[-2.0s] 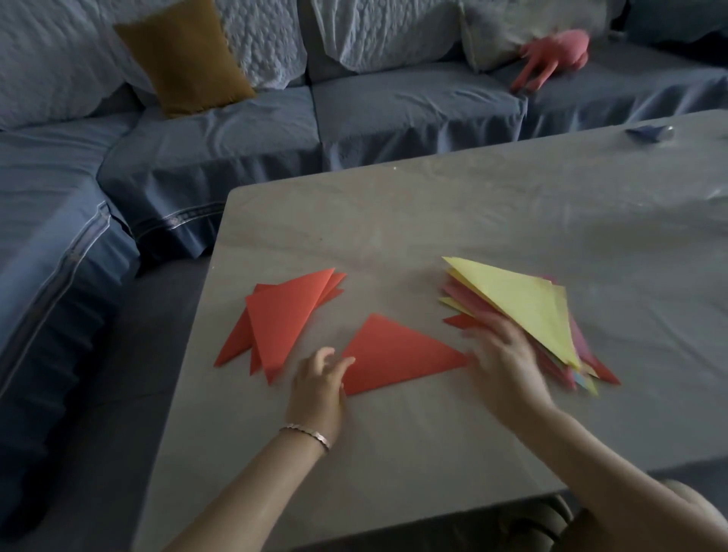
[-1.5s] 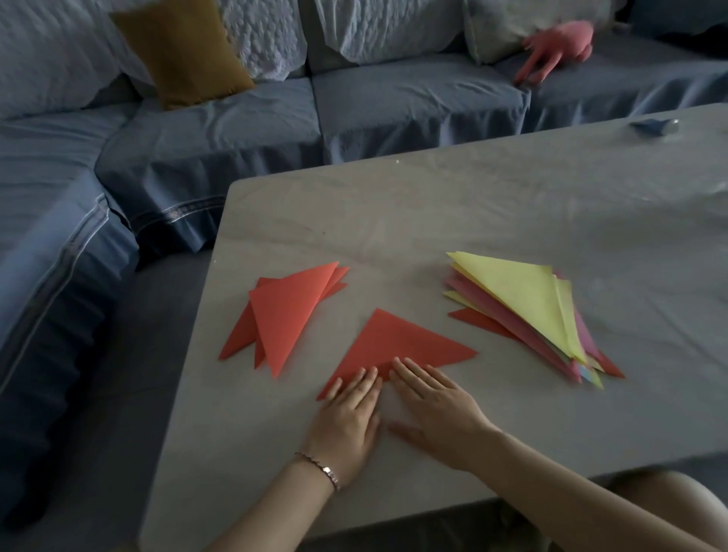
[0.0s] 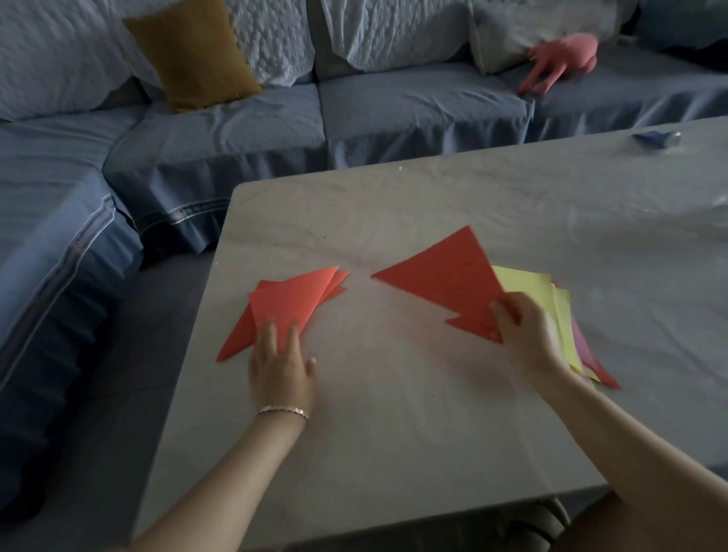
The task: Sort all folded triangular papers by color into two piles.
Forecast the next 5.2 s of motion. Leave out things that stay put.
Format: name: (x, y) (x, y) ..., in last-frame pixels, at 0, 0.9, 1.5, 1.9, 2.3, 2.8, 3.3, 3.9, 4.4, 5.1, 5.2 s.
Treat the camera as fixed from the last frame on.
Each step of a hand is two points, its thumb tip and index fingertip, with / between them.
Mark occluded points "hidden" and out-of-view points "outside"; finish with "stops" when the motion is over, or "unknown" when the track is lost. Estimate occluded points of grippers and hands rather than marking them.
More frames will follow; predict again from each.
red folded paper triangle: (453, 277) (514, 298) (514, 298) (514, 298) (514, 298) (514, 298) hidden hidden hidden hidden hidden
red folded paper triangle: (289, 304) (375, 345) (382, 363) (380, 372) (380, 374) (381, 371) (512, 268) (526, 304) stops
red folded paper triangle: hidden (286, 306) (286, 306) (286, 306) (286, 306) (286, 306) (291, 298) (396, 343) (389, 351) (388, 359) (388, 359)
left hand: (310, 366)/(294, 329) (311, 390)/(335, 379) (373, 438)/(372, 413) (312, 423)/(315, 418) (296, 402)/(297, 408) (343, 395)/(351, 368) (264, 352)/(266, 309) (342, 384)/(368, 373) (369, 412)/(372, 401) (309, 413)/(307, 419) (310, 418)/(303, 423)
right hand: (489, 303)/(487, 308) (435, 360)/(431, 333) (383, 435)/(381, 382) (447, 425)/(449, 373) (476, 391)/(468, 391) (408, 399)/(428, 354) (535, 301)/(545, 284) (419, 389)/(397, 363) (383, 402)/(386, 399) (480, 390)/(476, 395) (476, 394)/(472, 393)

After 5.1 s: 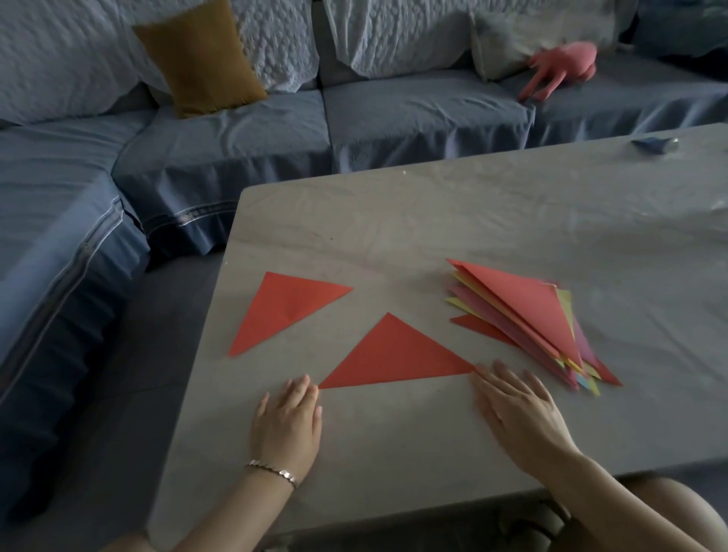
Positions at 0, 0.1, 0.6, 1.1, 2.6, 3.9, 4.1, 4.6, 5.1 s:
red folded paper triangle: (394, 356) (394, 356) (397, 355) (518, 276) (525, 299) (525, 299) (525, 299) (525, 299) hidden
red folded paper triangle: (282, 305) (282, 305) (282, 305) (282, 305) (389, 351) (391, 353) (395, 361) (409, 339) (531, 295)
left hand: (317, 408)/(314, 414) (318, 413)/(311, 418) (358, 392)/(366, 387) (361, 393)/(369, 378) (351, 389)/(366, 388) (329, 385)/(337, 364) (346, 398)/(349, 392) (341, 378)/(354, 349) (396, 352)/(401, 314)
right hand: (483, 385)/(479, 392) (479, 389)/(475, 390) (422, 372)/(447, 348) (536, 295)/(550, 270) (436, 355)/(429, 343) (463, 360)/(453, 338) (422, 374)/(447, 347) (444, 351)/(446, 325) (517, 320)/(567, 298)

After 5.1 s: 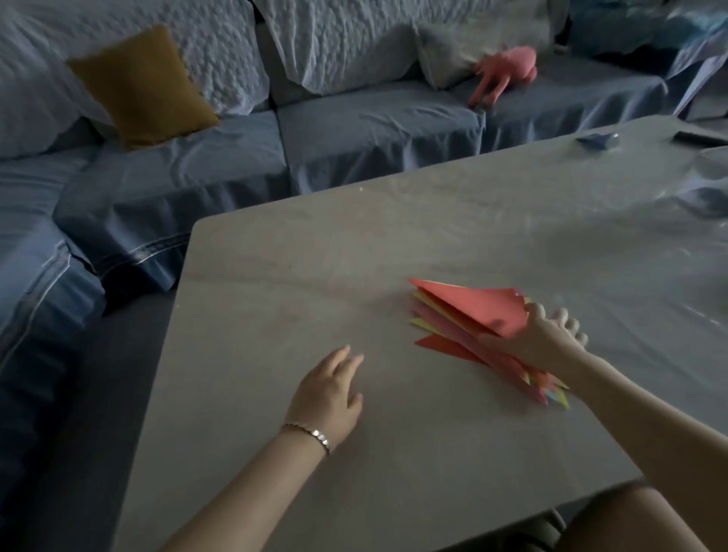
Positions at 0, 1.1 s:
red folded paper triangle: (491, 310) (475, 306)
stack of multicolored paper triangles: (493, 339) (475, 327)
left hand: (360, 386)/(363, 344) (439, 346)/(444, 292)
right hand: (481, 335)/(528, 306) (474, 340)/(482, 315)

